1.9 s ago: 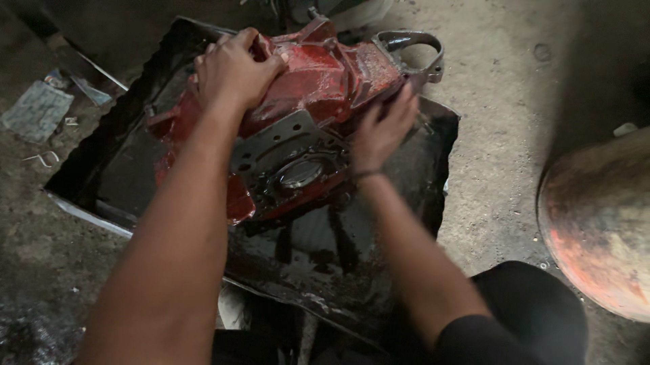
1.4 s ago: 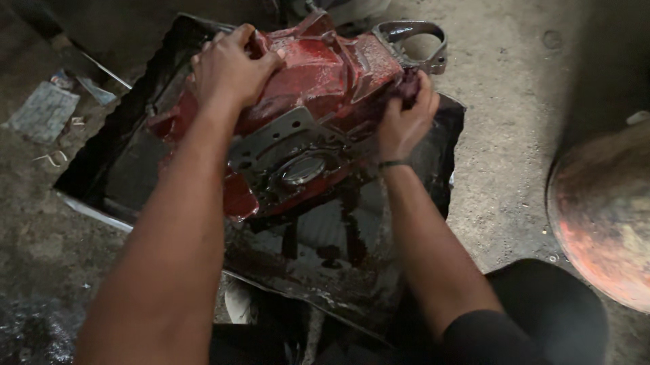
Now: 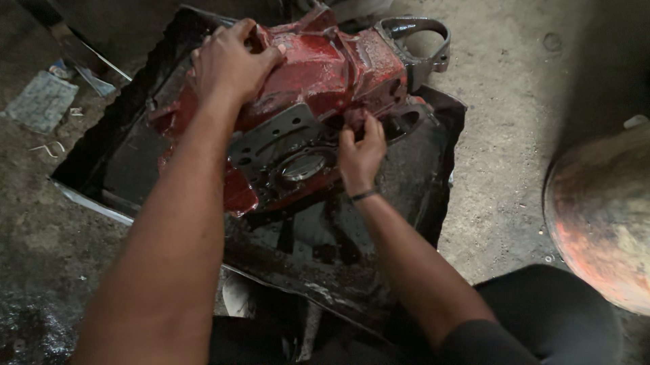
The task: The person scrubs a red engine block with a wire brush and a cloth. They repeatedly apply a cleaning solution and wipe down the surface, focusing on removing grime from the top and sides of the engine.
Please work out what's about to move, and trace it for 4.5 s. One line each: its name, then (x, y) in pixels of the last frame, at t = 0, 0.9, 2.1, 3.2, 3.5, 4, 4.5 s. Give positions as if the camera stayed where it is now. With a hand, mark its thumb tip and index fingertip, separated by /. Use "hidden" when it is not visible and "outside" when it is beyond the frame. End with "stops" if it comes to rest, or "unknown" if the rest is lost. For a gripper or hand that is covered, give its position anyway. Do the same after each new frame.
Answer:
maroon cleaning cloth: (355, 120) (350, 137) (344, 99) (347, 109) (336, 122) (342, 103) (329, 123)
left hand: (278, 55)/(248, 20) (278, 49)/(250, 20) (279, 53)/(251, 24) (278, 55)/(250, 29) (278, 61)/(258, 48) (279, 53)/(247, 21) (279, 57)/(249, 25)
right hand: (350, 128)/(359, 112) (346, 137)/(350, 123) (341, 105)/(344, 97) (346, 111)/(345, 98) (334, 127)/(330, 116) (351, 113)/(345, 101) (331, 129)/(330, 116)

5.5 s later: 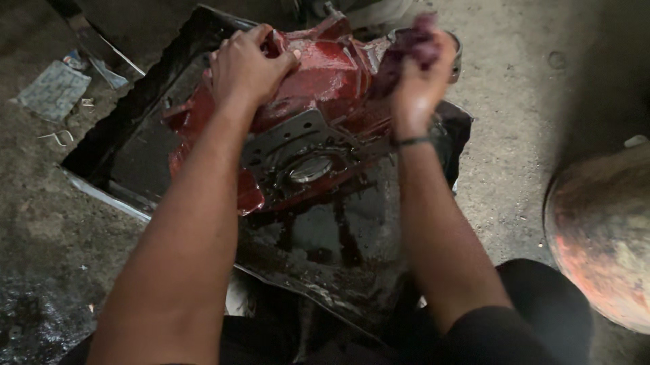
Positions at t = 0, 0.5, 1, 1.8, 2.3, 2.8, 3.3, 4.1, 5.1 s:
maroon cleaning cloth: (409, 51) (372, 58) (364, 52) (405, 38) (411, 48) (372, 46) (377, 60) (356, 73) (296, 60)
left hand: (292, 56)/(266, 28) (293, 61)/(261, 24) (297, 59)/(270, 29) (299, 67)/(268, 37) (297, 65)/(267, 35) (293, 59)/(269, 36) (293, 55)/(273, 44) (292, 52)/(275, 41) (265, 54)/(269, 37)
right hand: (402, 60)/(415, 33) (386, 76)/(387, 55) (375, 62)/(368, 57) (390, 40)/(405, 44) (407, 46)/(416, 51) (370, 40)/(371, 30) (375, 58)/(385, 47) (350, 81)/(358, 78) (299, 56)/(293, 47)

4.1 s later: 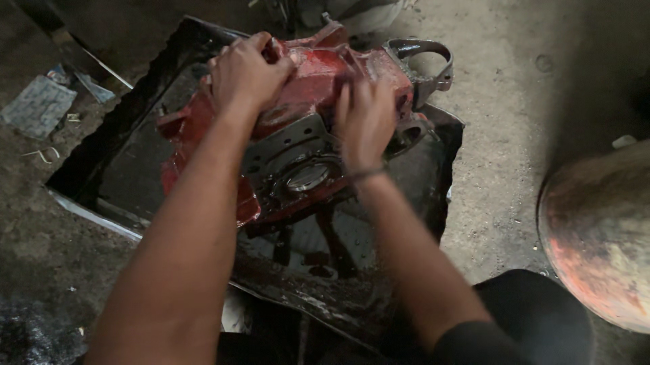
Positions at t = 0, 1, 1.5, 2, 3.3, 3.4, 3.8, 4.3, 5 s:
maroon cleaning cloth: (352, 81) (294, 69) (324, 59) (334, 50) (339, 145) (354, 139) (369, 148) (369, 166) (326, 235)
left hand: (289, 61)/(271, 50) (262, 64)/(264, 47) (260, 64)/(261, 45) (261, 60)/(265, 47) (266, 55)/(264, 46) (263, 56)/(264, 47) (268, 57)/(266, 46) (266, 60)/(263, 41) (266, 60)/(261, 42)
right hand: (346, 88)/(354, 85) (296, 66)/(290, 56) (334, 53)/(328, 46) (344, 43)/(344, 39) (336, 155)/(343, 138) (359, 141)/(365, 129) (360, 151)/(367, 136) (362, 170)/(376, 163) (328, 246)/(325, 232)

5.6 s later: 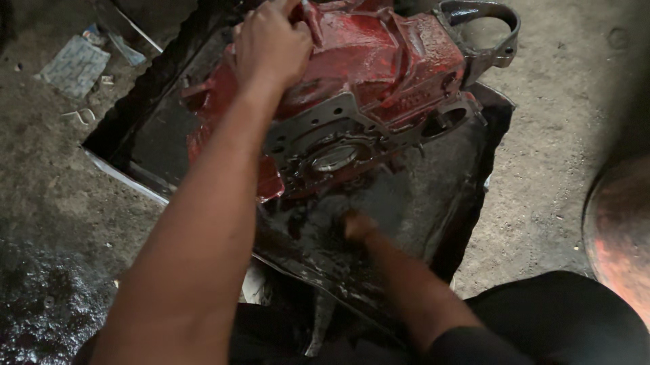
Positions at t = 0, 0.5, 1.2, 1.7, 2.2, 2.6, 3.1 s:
maroon cleaning cloth: (344, 221) (347, 215) (335, 151) (333, 156) (338, 140) (302, 170) (300, 30)
left hand: (298, 24)/(296, 1) (295, 18)/outside (292, 12)/outside (296, 13)/outside (295, 11)/outside (291, 18)/(291, 14) outside
right hand: (345, 230)/(346, 224) (343, 213)/(345, 206) (334, 165)/(330, 152) (344, 151)/(341, 149) (325, 147)/(337, 135) (298, 189)/(294, 169) (313, 43)/outside

